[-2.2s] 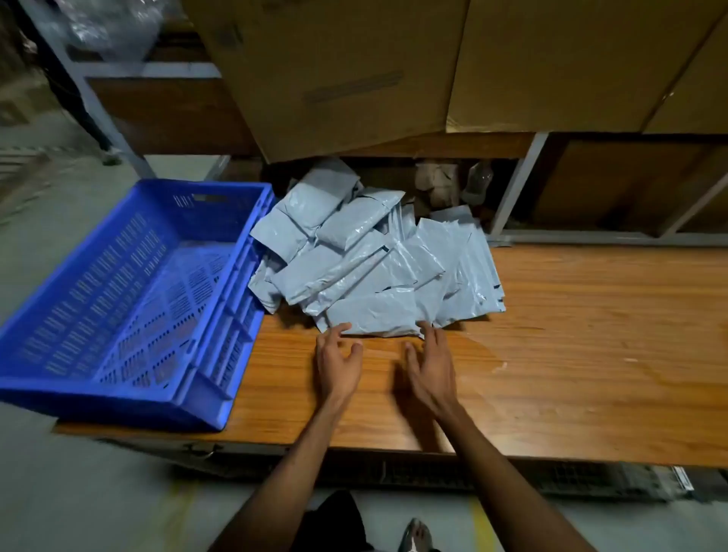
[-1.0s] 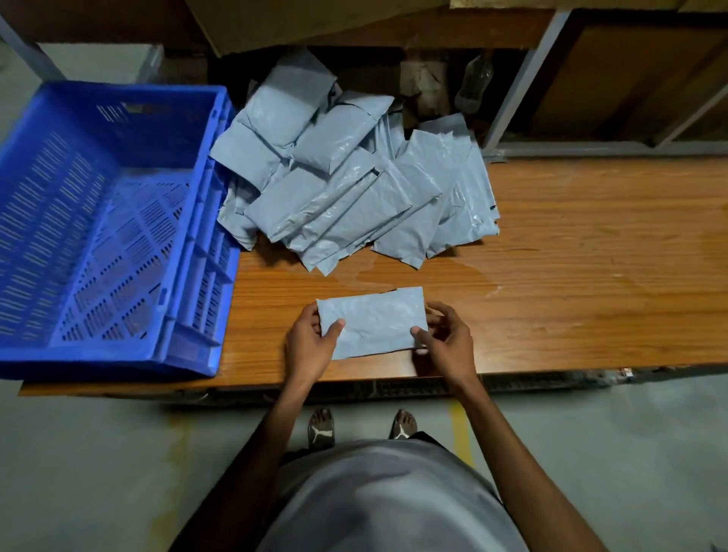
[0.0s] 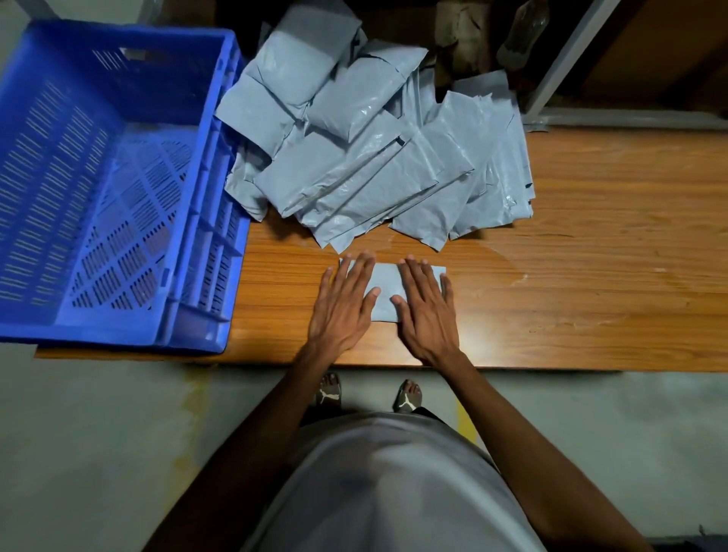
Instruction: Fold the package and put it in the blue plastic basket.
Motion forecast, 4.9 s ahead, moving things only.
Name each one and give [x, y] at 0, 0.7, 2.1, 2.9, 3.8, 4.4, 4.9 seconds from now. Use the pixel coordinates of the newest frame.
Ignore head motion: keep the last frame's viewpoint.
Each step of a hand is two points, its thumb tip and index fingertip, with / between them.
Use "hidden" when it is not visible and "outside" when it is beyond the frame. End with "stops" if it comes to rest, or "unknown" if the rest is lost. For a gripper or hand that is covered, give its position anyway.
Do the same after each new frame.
left hand: [373, 288]/[367, 255] [375, 289]/[370, 258] [374, 289]/[374, 251] [380, 290]/[374, 259] [379, 287]/[377, 255] [385, 293]/[381, 263] [384, 291]/[382, 261]
right hand: [402, 294]/[408, 262] [401, 293]/[405, 261] [407, 292]/[420, 273] [411, 289]/[415, 259] [407, 286]/[408, 256] [409, 292]/[405, 264] [409, 290]/[404, 264]

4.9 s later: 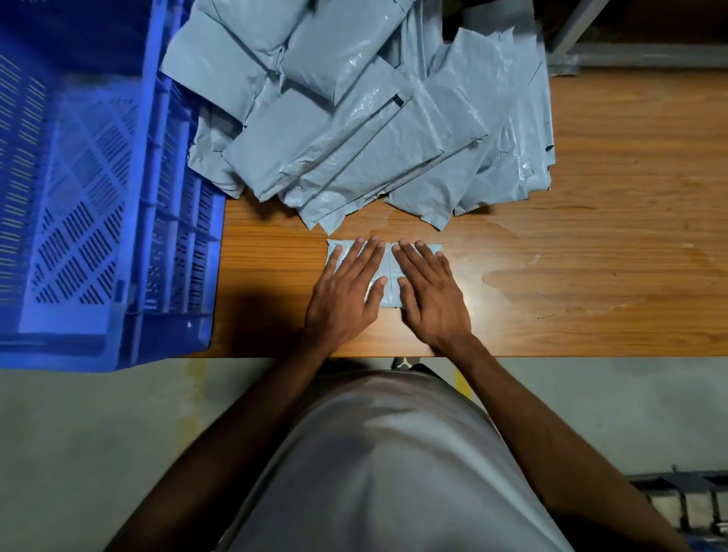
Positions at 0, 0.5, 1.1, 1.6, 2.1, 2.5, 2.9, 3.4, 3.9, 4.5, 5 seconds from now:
small grey plastic mailer package: [386, 274] [385, 274] [384, 274] [390, 285] [384, 295] [382, 285] [382, 285] [381, 289] [381, 285] [380, 294] [389, 295]
left hand: [380, 277]/[377, 243] [363, 280]/[356, 242] [364, 277]/[356, 240] [365, 284]/[364, 255] [366, 294]/[363, 259] [368, 280]/[365, 242] [369, 278]/[365, 239] [373, 289]/[367, 249] [373, 287]/[372, 249] [349, 310]/[357, 261] [351, 299]/[355, 276]
right hand: [407, 277]/[402, 246] [416, 279]/[416, 246] [414, 277]/[415, 243] [411, 290]/[425, 264] [412, 292]/[412, 261] [404, 278]/[405, 243] [404, 276]/[403, 240] [398, 298]/[400, 260] [399, 293]/[399, 256] [412, 316]/[416, 264] [439, 281]/[435, 255]

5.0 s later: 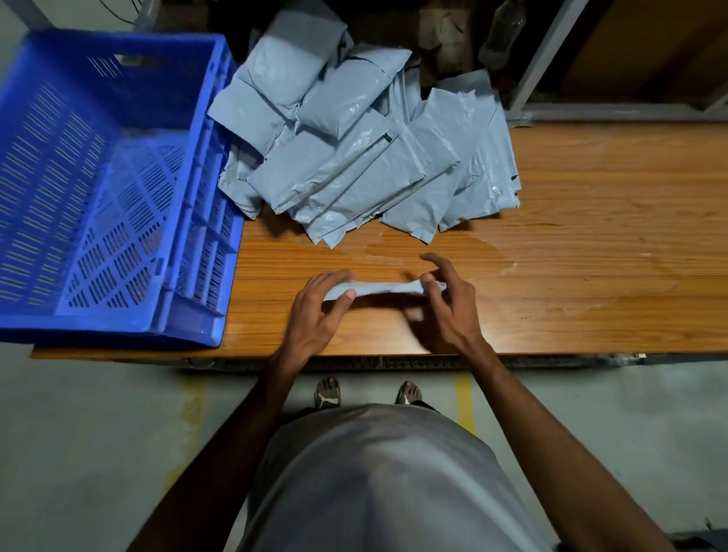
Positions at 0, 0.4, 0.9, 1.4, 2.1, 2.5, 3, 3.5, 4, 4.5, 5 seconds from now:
small grey plastic mailer package: [384, 289] [380, 280] [385, 284] [386, 282] [384, 287] [333, 229] [165, 122] [152, 155] [135, 135] [121, 136] [103, 125]
left hand: [351, 291]/[354, 275] [352, 279]/[340, 251] [372, 285]/[367, 254] [373, 284]/[369, 254] [368, 294]/[366, 265] [311, 244]/[311, 218] [105, 125]/[92, 116] [81, 163]/[93, 156] [79, 155]/[82, 145] [85, 155]/[88, 132] [81, 133]/[78, 120]
right hand: [427, 274]/[423, 255] [410, 271]/[420, 242] [402, 282]/[405, 252] [402, 283]/[403, 253] [404, 286]/[399, 260] [362, 214]/[348, 199] [152, 88]/[132, 71] [133, 125]/[127, 123] [112, 120]/[102, 109] [108, 121]/[108, 106] [115, 100]/[106, 90]

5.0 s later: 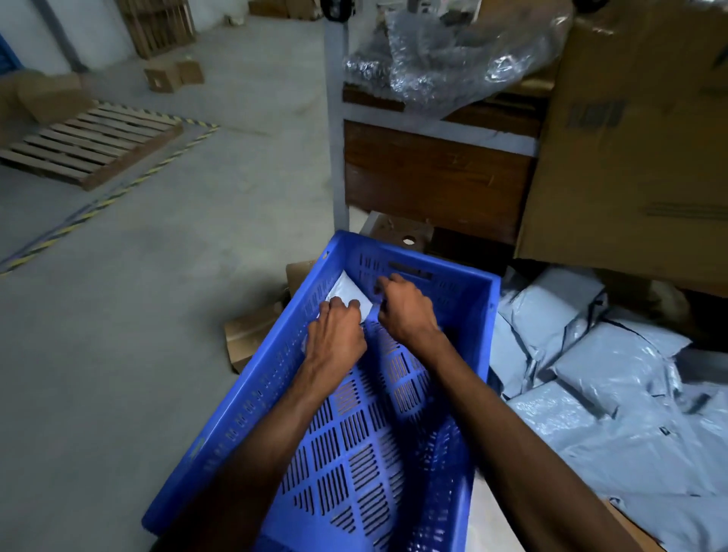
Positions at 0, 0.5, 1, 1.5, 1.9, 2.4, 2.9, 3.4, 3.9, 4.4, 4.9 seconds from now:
small grey plastic mailer package: [347, 300] [336, 318] stops
long grey mailer package with black stripe: [580, 423] [580, 423] [587, 431] [628, 550] outside outside outside outside outside outside outside
left hand: [354, 327]/[353, 312] [507, 365]/[507, 339] [581, 471]/[570, 418] outside/[620, 522] outside outside outside outside outside outside outside
right hand: [389, 304]/[381, 291] [566, 381]/[549, 354] [649, 474]/[634, 429] outside/[684, 551] outside outside outside outside outside outside outside

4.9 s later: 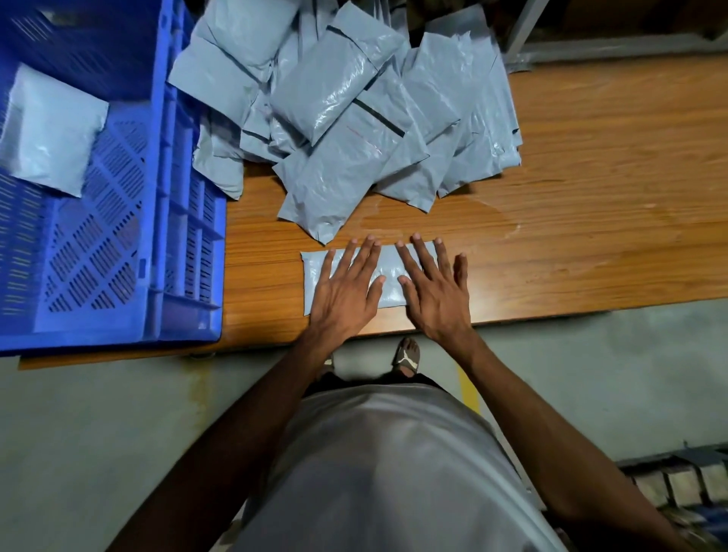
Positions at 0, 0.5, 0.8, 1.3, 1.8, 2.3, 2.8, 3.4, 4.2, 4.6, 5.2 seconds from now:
left hand: [377, 276]/[372, 243] [361, 270]/[360, 236] [340, 271]/[344, 243] [350, 290]/[348, 261] [364, 278]/[358, 243] [364, 276]/[359, 243] [364, 275]/[359, 244] [377, 272]/[371, 237] [376, 272]/[370, 236] [398, 277]/[394, 239] [398, 277]/[395, 237]
right hand: [408, 276]/[408, 245] [405, 275]/[408, 242] [424, 267]/[413, 245] [409, 298]/[405, 262] [386, 276]/[388, 242] [386, 275]/[389, 240] [384, 275]/[386, 241] [404, 273]/[404, 238] [406, 267]/[404, 236] [429, 272]/[428, 239] [427, 269]/[426, 238]

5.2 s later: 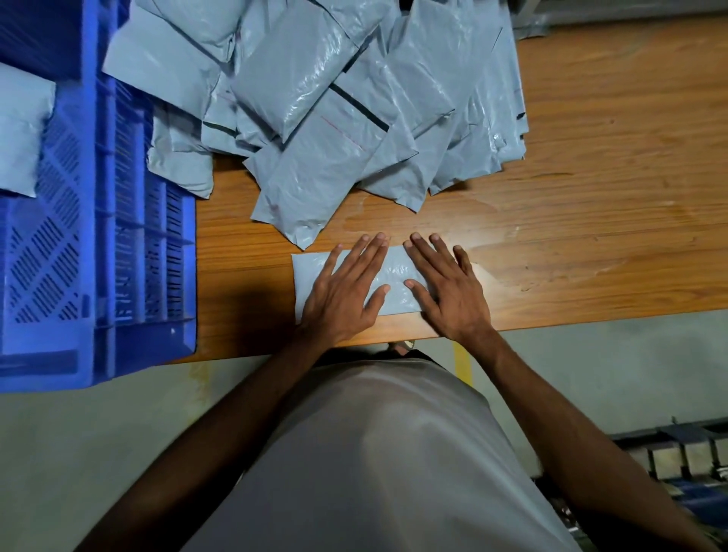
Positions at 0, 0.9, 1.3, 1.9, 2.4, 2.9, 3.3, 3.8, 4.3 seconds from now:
long grey mailer package with black stripe: [377, 281] [365, 289] [368, 289] [376, 283] [377, 281] [377, 282] [373, 283] [334, 268] [22, 143]
left hand: [382, 285]/[380, 241] [316, 311]/[319, 277] [308, 266]/[300, 267] [358, 292]/[352, 254] [357, 290]/[354, 251] [359, 288]/[355, 250] [361, 289]/[352, 239] [321, 265]/[314, 252] outside
right hand: [414, 278]/[414, 242] [422, 304]/[413, 268] [458, 252]/[445, 240] [389, 291]/[390, 252] [390, 288]/[390, 249] [389, 288]/[388, 249] [394, 283]/[399, 241] [373, 241]/[369, 224] [87, 74]/[46, 41]

